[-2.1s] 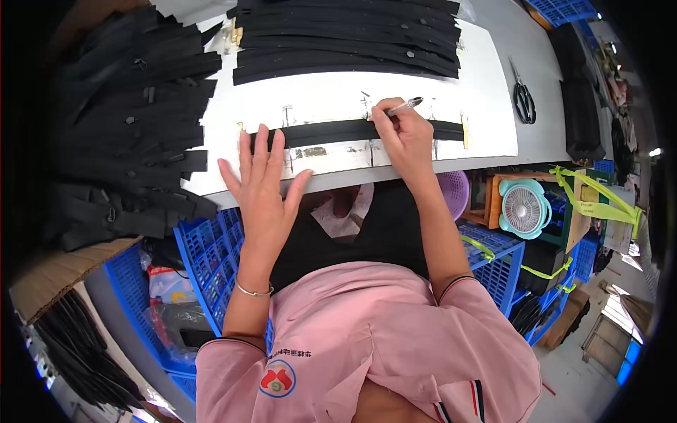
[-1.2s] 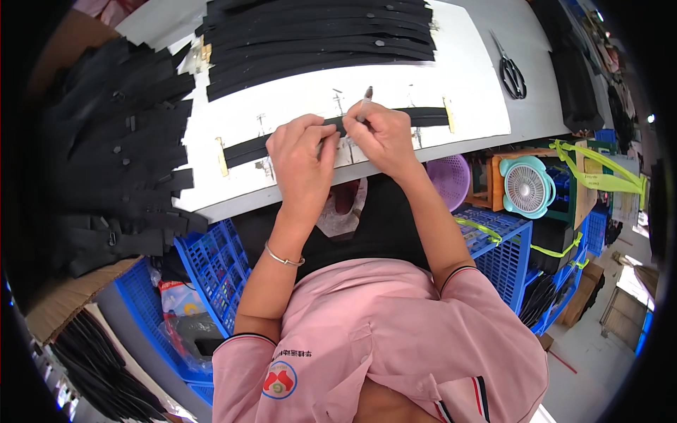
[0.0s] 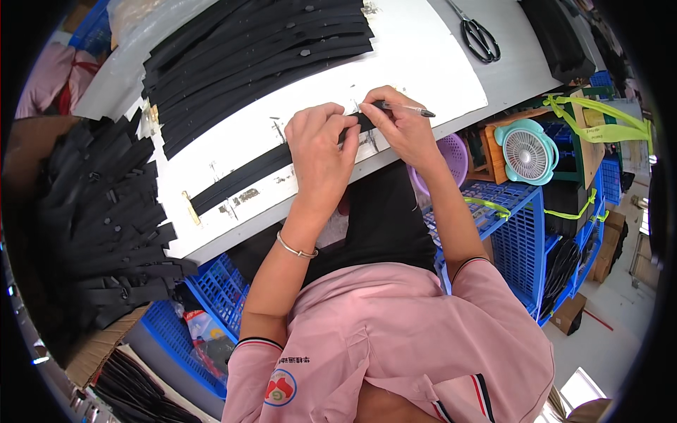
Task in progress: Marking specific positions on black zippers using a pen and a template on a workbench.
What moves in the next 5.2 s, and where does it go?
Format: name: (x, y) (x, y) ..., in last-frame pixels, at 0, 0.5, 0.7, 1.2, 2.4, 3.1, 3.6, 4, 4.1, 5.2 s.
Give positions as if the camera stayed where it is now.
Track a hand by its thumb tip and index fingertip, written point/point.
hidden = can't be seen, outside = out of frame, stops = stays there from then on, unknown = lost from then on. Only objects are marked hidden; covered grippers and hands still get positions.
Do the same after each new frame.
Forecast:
clear pen with black cap: (402, 108) (401, 109) (392, 109) (439, 98) (410, 119) (423, 154) (429, 143) (269, 142) (251, 152) (251, 164)
black zipper: (288, 154) (288, 154) (286, 154) (259, 104) (265, 101) stops
black zipper: hidden hidden hidden hidden (237, 181) (293, 153) (292, 149) (286, 153) stops
left hand: (353, 129)/(350, 124) (354, 129)/(351, 125) (352, 130)/(348, 123) (323, 102)/(317, 86) (323, 133)/(319, 121) (285, 198)/(262, 168) (255, 208)/(234, 184) (260, 206)/(230, 186) (260, 205)/(225, 186) (260, 205)/(223, 187)
right hand: (364, 109)/(367, 104) (370, 118)/(371, 121) (364, 115)/(367, 117) (406, 94)/(403, 95) (374, 98)/(370, 84) (405, 125)/(397, 106) (406, 118)/(400, 99) (232, 166)/(233, 164) (224, 171)/(225, 165) (237, 185)/(239, 183)

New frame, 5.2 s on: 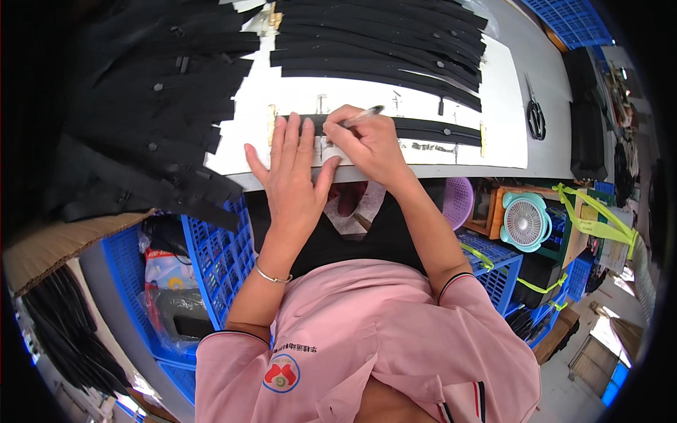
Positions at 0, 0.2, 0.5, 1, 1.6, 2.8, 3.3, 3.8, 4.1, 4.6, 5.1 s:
clear pen with black cap: (357, 118) (441, 116) (434, 115) (424, 116) (422, 121) (468, 125) (471, 130) (504, 138) (505, 136) (507, 131) (500, 129)
black zipper: (389, 127) (389, 127) (389, 127) (389, 127) (389, 127) (389, 127) (389, 127) (378, 79) (389, 72) stops
black zipper: (153, 187) (153, 187) (153, 187) (153, 187) (153, 187) (153, 187) (153, 187) (153, 187) (153, 187) (144, 183) (127, 141)
left hand: (333, 160)/(308, 124) (332, 161)/(306, 125) (331, 161)/(304, 124) (376, 153)/(367, 119) (387, 136)/(388, 130) (441, 138)/(442, 133) (441, 139)/(442, 133) (437, 93)/(437, 56) (411, 132)/(421, 98) (192, 209)/(198, 172) (204, 114)/(213, 78)
right hand: (332, 128)/(329, 129) (407, 107)/(402, 108) (409, 110)/(407, 112) (403, 112)/(406, 115) (401, 123)/(399, 126) (454, 119)/(452, 122) (457, 130)/(452, 132) (478, 127)/(472, 130) (481, 125)/(475, 125) (483, 118)/(477, 118) (479, 118)/(472, 118)

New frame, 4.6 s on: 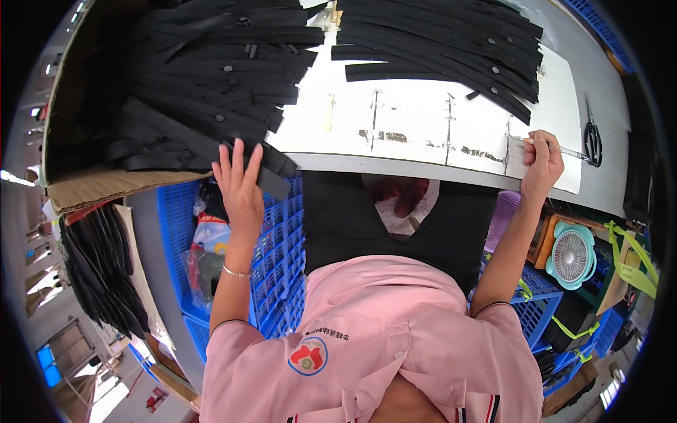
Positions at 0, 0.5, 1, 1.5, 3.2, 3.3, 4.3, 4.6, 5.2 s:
clear pen with black cap: (561, 149) (554, 146) (554, 154) (452, 183) (413, 103) (412, 104) (418, 111) (492, 120) (475, 120)
black zipper: hidden hidden (250, 112) (340, 115) (439, 126) stops
black zipper: (206, 148) (196, 111) hidden hidden hidden hidden hidden hidden hidden
left hand: (248, 180)/(259, 147) (270, 97)/(279, 66) (357, 96)/(358, 80) (431, 121)/(436, 109) (385, 157)/(370, 119) (386, 157)/(371, 119) (382, 157)/(367, 119) (380, 157)/(370, 118) (439, 170)/(438, 131)
right hand: (538, 133)/(532, 132) (534, 133)/(527, 131) (540, 130)/(535, 120) (440, 159)/(451, 139) (383, 103)/(383, 101) (383, 103)/(383, 101) (394, 118)/(390, 119) (466, 110)/(462, 112) (456, 114)/(454, 114)

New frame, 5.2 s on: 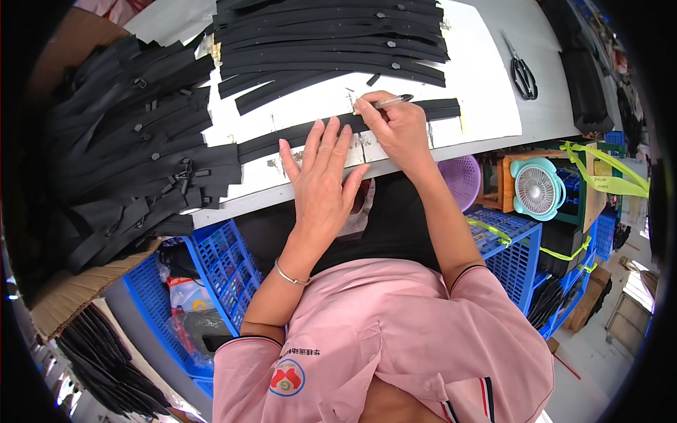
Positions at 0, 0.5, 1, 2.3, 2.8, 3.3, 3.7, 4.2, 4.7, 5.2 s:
clear pen with black cap: (385, 103) (378, 109) (465, 95) (450, 98) (482, 102) (486, 97) (472, 101) (459, 155) (468, 155) (344, 108)
black zipper: (348, 124) (348, 124) (348, 124) (344, 124) (334, 83) (340, 82) stops
black zipper: hidden hidden hidden hidden hidden hidden (255, 140) (344, 119) (347, 124) (350, 124)
left hand: (363, 167)/(348, 129) (361, 165)/(347, 131) (357, 163)/(344, 131) (412, 123)/(409, 109) (389, 107)/(380, 81) (206, 158)/(200, 146) (340, 116)/(341, 115) (370, 155)/(365, 120) (308, 173)/(284, 140) (313, 171)/(283, 139)
right hand: (362, 104)/(361, 104) (361, 115)/(361, 118) (440, 92)/(431, 94) (432, 104)/(426, 108) (460, 95)/(450, 97) (457, 91)/(447, 92) (456, 89)/(451, 78) (440, 135)/(450, 109) (457, 127)/(457, 110) (302, 117)/(296, 112)

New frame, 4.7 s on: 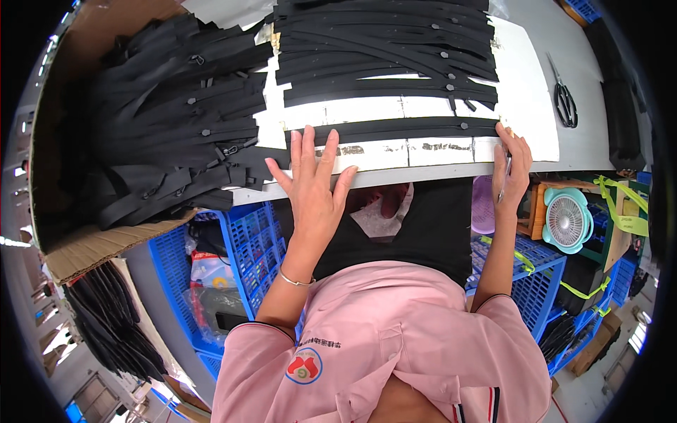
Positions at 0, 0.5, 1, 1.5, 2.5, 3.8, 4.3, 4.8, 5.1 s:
clear pen with black cap: (506, 174) (395, 111) (360, 117) (353, 125) (440, 109) (505, 117) (487, 118) (488, 124) (498, 124)
left hand: (352, 170)/(333, 134) (358, 168)/(333, 133) (361, 168)/(323, 133) (358, 168)/(322, 133) (409, 173)/(396, 134) (403, 167)/(395, 136) (458, 136)/(459, 127) (458, 135)/(458, 127) (453, 140)/(458, 122)
right hand: (498, 146)/(500, 129) (355, 115)/(349, 109) (338, 121)/(338, 116) (334, 132)/(338, 132) (413, 110)/(410, 110) (482, 113)/(473, 117) (471, 114)/(468, 118) (473, 125)/(468, 125) (478, 125)/(472, 128)

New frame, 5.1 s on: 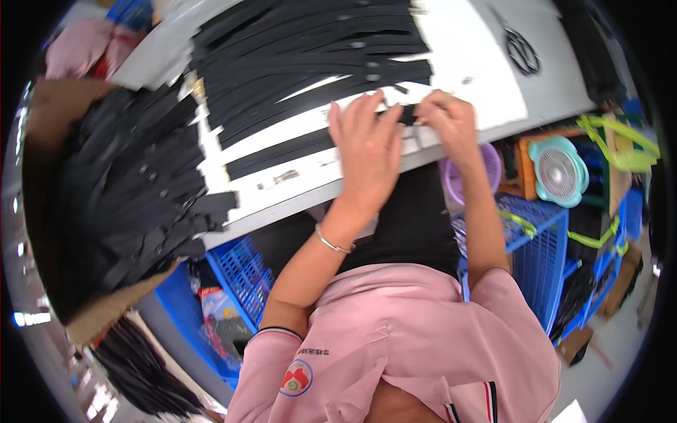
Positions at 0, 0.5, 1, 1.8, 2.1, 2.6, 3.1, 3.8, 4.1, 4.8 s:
clear pen with black cap: (444, 98) (471, 95) (463, 90) (461, 105) (417, 168) (465, 149) (422, 132) (294, 142) (292, 146) (373, 110)
black zipper: (329, 139) (317, 117) (322, 113) stops
black zipper: hidden hidden (155, 214) (219, 197) (282, 170) (332, 139) (319, 147) stops
left hand: (397, 131)/(397, 111) (345, 133)/(346, 103) (223, 197)/(222, 188) (304, 135)/(300, 125) (380, 123)/(384, 104) (313, 187)/(292, 158) (293, 193)/(265, 170) stops
right hand: (421, 107)/(417, 111) (443, 94)/(433, 96) (431, 91)/(423, 93) (431, 91)/(423, 85) (400, 140)/(403, 121) (447, 127)/(448, 108) (374, 124)/(364, 112) (272, 151)/(274, 144) (275, 159)/(279, 159) (344, 116)/(347, 120)

